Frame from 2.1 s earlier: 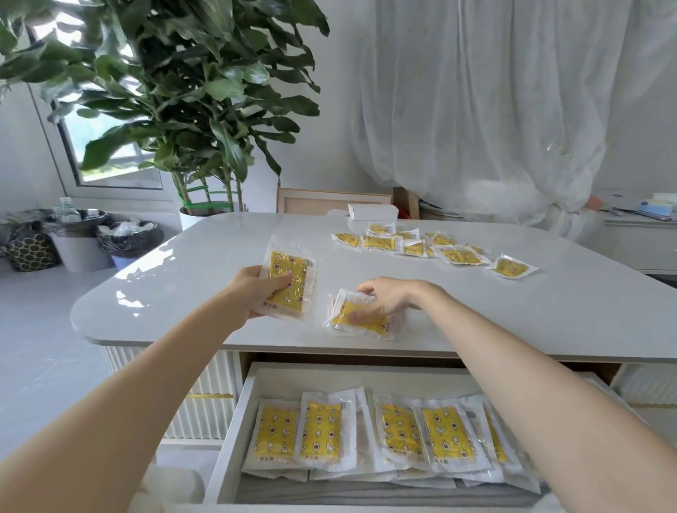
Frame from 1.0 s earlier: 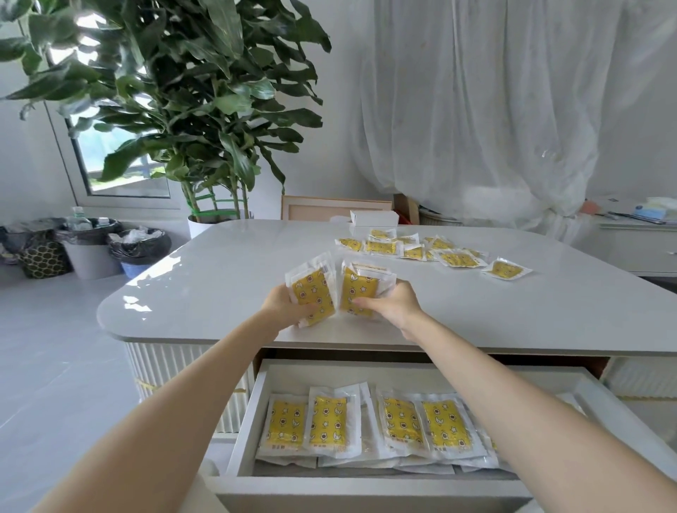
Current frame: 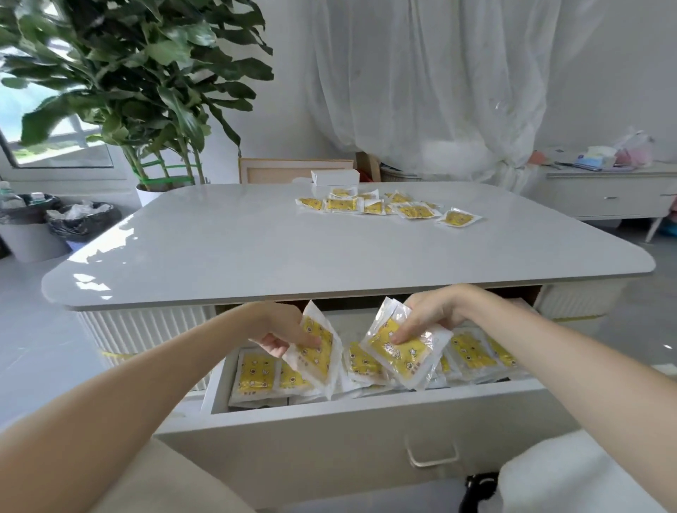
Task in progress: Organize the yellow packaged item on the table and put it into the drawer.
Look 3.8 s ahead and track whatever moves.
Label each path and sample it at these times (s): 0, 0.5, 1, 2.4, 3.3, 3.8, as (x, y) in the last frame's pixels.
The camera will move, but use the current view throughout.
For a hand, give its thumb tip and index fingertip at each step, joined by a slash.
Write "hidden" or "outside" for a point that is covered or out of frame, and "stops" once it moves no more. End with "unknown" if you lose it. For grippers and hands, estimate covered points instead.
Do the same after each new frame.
yellow patterned packet: (315, 350) (384, 348) (393, 356) stops
yellow patterned packet: (403, 345) (482, 341) (471, 350) (464, 351) stops
yellow patterned packet: (416, 212) (416, 212) (416, 212) (416, 212) (414, 209) (400, 216)
yellow patterned packet: (459, 218) (459, 218) (459, 218) (459, 218) (459, 218) (442, 218)
left hand: (320, 343)/(314, 352) (391, 339)/(389, 346) (389, 351)/(376, 335) (343, 244)/(347, 233) (346, 210)/(341, 197) (348, 217)/(342, 208)
right hand: (395, 345)/(393, 345) (475, 335)/(485, 328) (457, 333)/(487, 318) (397, 257)/(400, 243) (392, 211)/(407, 205) (379, 220)/(389, 215)

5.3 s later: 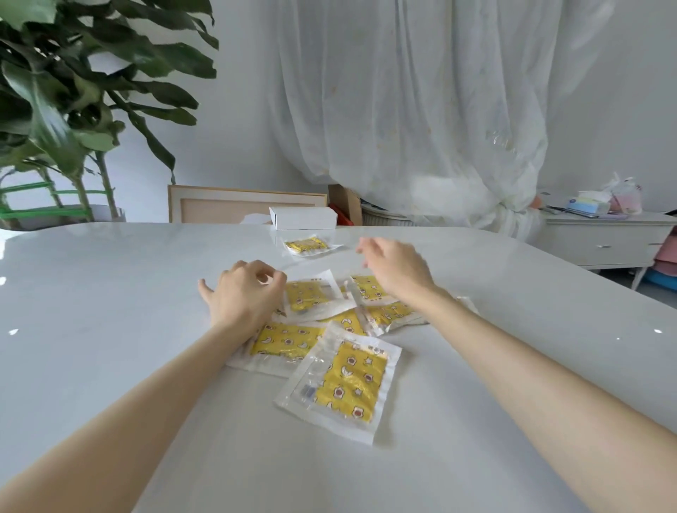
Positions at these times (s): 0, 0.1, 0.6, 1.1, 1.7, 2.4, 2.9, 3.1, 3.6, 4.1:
yellow patterned packet: (286, 342) (286, 342) (286, 342) (286, 342) (286, 342) (286, 342) (286, 342) (272, 417) (240, 424) (239, 344)
yellow patterned packet: (348, 382) (348, 382) (348, 382) (348, 382) (348, 382) (348, 382) (348, 382) outside (356, 427) (292, 402)
yellow patterned packet: hidden hidden (238, 292) hidden hidden hidden (169, 421) stops
yellow patterned packet: (309, 295) (309, 295) (313, 296) (299, 301) (300, 330) (335, 454) stops
yellow patterned packet: (307, 245) (307, 245) (307, 245) (309, 246) (303, 262) (282, 300) (285, 306) stops
yellow patterned packet: (371, 287) (371, 287) (375, 288) (387, 296) (401, 306) stops
yellow patterned packet: hidden hidden (375, 255) (367, 303) stops
left hand: (274, 271)/(281, 280) (279, 267)/(282, 264) (317, 282)/(311, 258) (295, 293)/(275, 268) (303, 321)/(281, 287) (253, 362)/(243, 318) outside/(260, 485) outside/(272, 504) outside/(168, 479) (144, 444)/(179, 483)
right hand: (365, 240)/(360, 257) (375, 236)/(366, 243) (351, 265)/(369, 264) (303, 261)/(299, 249) (307, 283)/(303, 280) (299, 314)/(290, 309) outside outside/(292, 511) outside outside

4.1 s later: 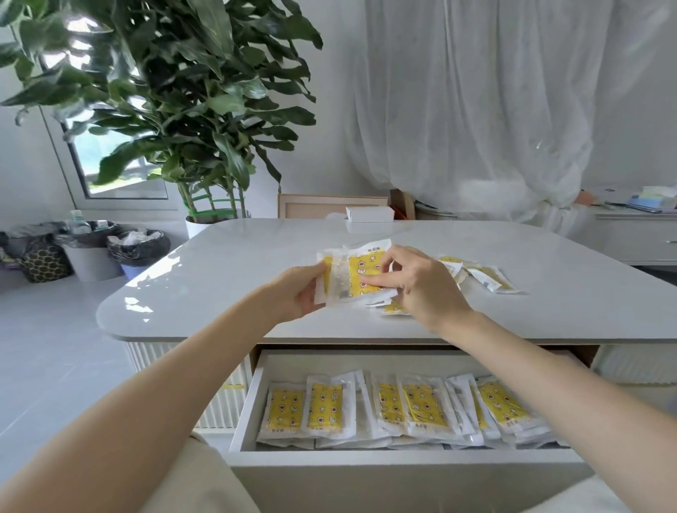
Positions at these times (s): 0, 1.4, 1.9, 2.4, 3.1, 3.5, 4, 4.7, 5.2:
yellow patterned packet: (334, 277) (300, 316) (293, 372) (307, 404) (354, 410) (365, 405) (362, 378) (293, 402) (304, 405)
yellow patterned packet: (365, 273) (302, 310) (297, 370) (312, 407) (362, 408) (373, 402) (377, 382) (372, 397) (364, 402)
yellow patterned packet: (392, 307) (342, 317) (357, 315) (392, 383) (462, 388) (438, 397) hidden hidden hidden
left hand: (327, 264)/(337, 272) (300, 313)/(287, 312) (294, 365)/(291, 360) (310, 400)/(307, 394) (366, 399)/(353, 387) (378, 388)/(355, 366) (383, 372)/(359, 375) (282, 391)/(281, 380) (292, 438)/(325, 399)
right hand: (399, 292)/(364, 278) (325, 329)/(361, 290) (338, 328)/(371, 302) (385, 373)/(390, 378) (483, 388)/(486, 375) (463, 390)/(467, 371) (383, 378)/(383, 378) (380, 388)/(382, 388) (366, 437)/(344, 395)

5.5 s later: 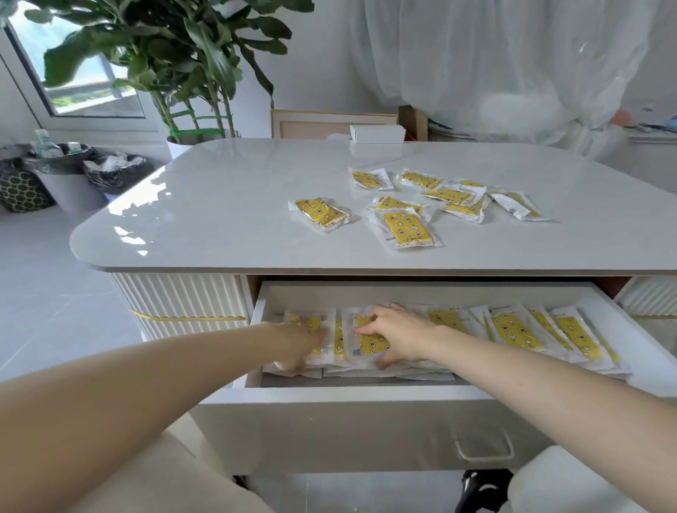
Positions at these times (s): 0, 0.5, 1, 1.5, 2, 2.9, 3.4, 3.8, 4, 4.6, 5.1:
yellow patterned packet: (319, 213) (319, 213) (319, 211) (316, 221) (319, 229) (341, 211) (329, 220) (331, 225) (342, 226) (349, 255) (443, 318)
yellow patterned packet: (407, 227) (407, 227) (401, 222) (392, 243) (399, 246) (352, 203) (333, 210) (335, 215) (347, 218) (357, 248) (453, 312)
yellow patterned packet: (397, 205) (397, 205) (397, 205) (397, 205) (397, 205) (395, 204) (394, 203) (399, 239) (408, 249) (421, 273) (526, 331)
left hand: (297, 364)/(324, 323) (343, 328)/(336, 317) (335, 230)/(332, 211) (332, 209)/(333, 209) (333, 225)/(303, 202) (345, 200)/(343, 209) (333, 211)/(322, 213) (336, 214)/(324, 216) (350, 216)/(336, 220) (355, 246)/(353, 248) (449, 309)/(442, 309)
right hand: (372, 363)/(350, 323) (378, 307)/(375, 309) (394, 240)/(392, 228) (377, 257)/(394, 220) (389, 252)/(412, 217) (358, 200)/(365, 208) (396, 216)/(393, 210) (385, 217)/(395, 240) (378, 245)/(397, 220) (409, 272)/(421, 275) (527, 328)/(522, 333)

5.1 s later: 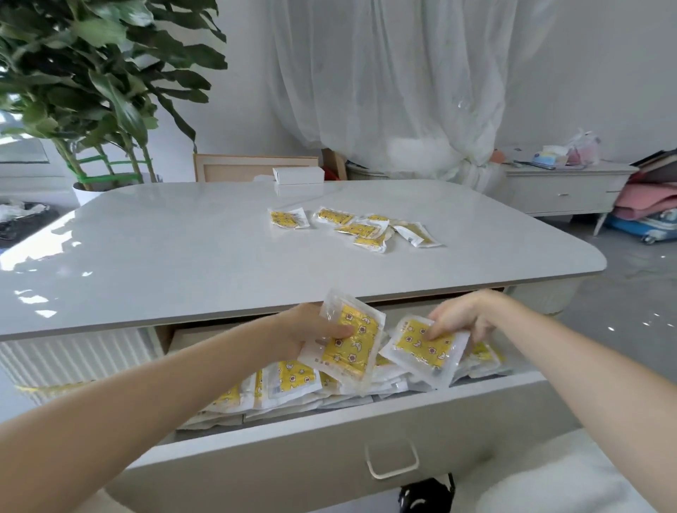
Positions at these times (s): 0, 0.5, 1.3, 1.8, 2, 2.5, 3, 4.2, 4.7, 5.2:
yellow patterned packet: (348, 344) (357, 359) (347, 346) (296, 352) (269, 366) (271, 365) (268, 370) stops
yellow patterned packet: (353, 337) (362, 356) (355, 342) (424, 340) (422, 344) (418, 342) (418, 351) stops
yellow patterned packet: (425, 345) (464, 333) (465, 333) (465, 333) (465, 333) (465, 333) hidden hidden hidden hidden
yellow patterned packet: (286, 219) (286, 219) (286, 219) (286, 219) (286, 219) (286, 219) (286, 219) (289, 215) (258, 239) (225, 275)
yellow patterned packet: (361, 230) (361, 230) (361, 230) (361, 230) (361, 230) (361, 230) (361, 230) (354, 228) (309, 251) (279, 280)
yellow patterned packet: (371, 241) (371, 241) (371, 241) (371, 241) (371, 241) (371, 241) (371, 241) (367, 238) (336, 258) (318, 293)
yellow patterned packet: (416, 234) (416, 234) (416, 234) (416, 234) (416, 234) (416, 234) (416, 234) (414, 230) (373, 238) (345, 256)
left hand: (353, 335)/(350, 335) (367, 350)/(360, 351) (359, 335)/(348, 340) (302, 343)/(287, 337) (269, 356)/(250, 343) (291, 395)/(295, 356) (313, 321)/(318, 321) (309, 226)/(306, 219) (276, 245)/(283, 239) (219, 268)/(225, 251)
right hand: (427, 342)/(424, 347) (484, 342)/(482, 343) (352, 346)/(358, 351) (424, 344)/(430, 341) (431, 344)/(441, 324) (392, 376)/(394, 341) (352, 329)/(342, 327) (362, 229)/(374, 221) (324, 252)/(331, 239) (291, 286)/(302, 270)

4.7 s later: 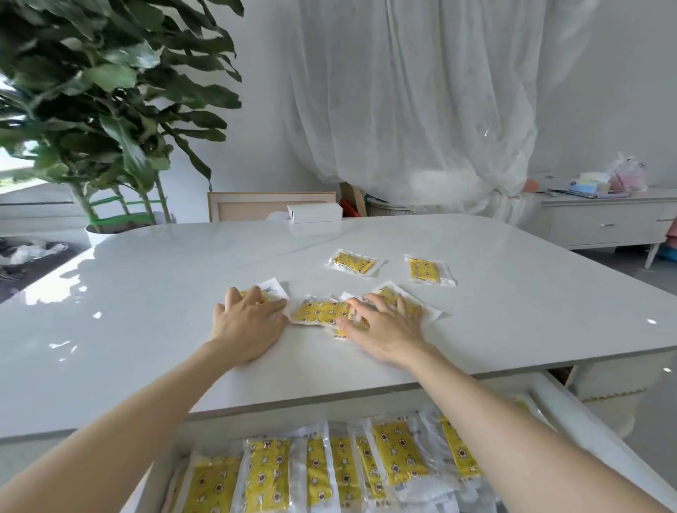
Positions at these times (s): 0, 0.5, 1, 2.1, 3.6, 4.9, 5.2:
yellow patterned packet: (259, 297) (213, 351) (207, 354) (239, 299) (227, 385) (198, 498) (201, 503)
yellow patterned packet: (320, 312) (280, 358) (271, 341) (271, 279) (236, 365) (320, 455) (322, 471)
yellow patterned packet: (354, 327) (330, 390) (326, 388) (326, 388) (312, 397) hidden hidden
yellow patterned packet: (402, 304) (370, 336) (371, 349) stops
left hand: (280, 306)/(290, 296) (206, 344)/(217, 318) (225, 359)/(190, 323) (228, 267)/(250, 272) (228, 357)/(240, 359) (197, 487)/(194, 420) outside/(254, 455)
right hand: (339, 316)/(348, 295) (295, 369)/(312, 341) (271, 365)/(283, 303) (268, 270)/(288, 272) (295, 397)/(306, 330) (352, 445)/(346, 425) (307, 499)/(296, 436)

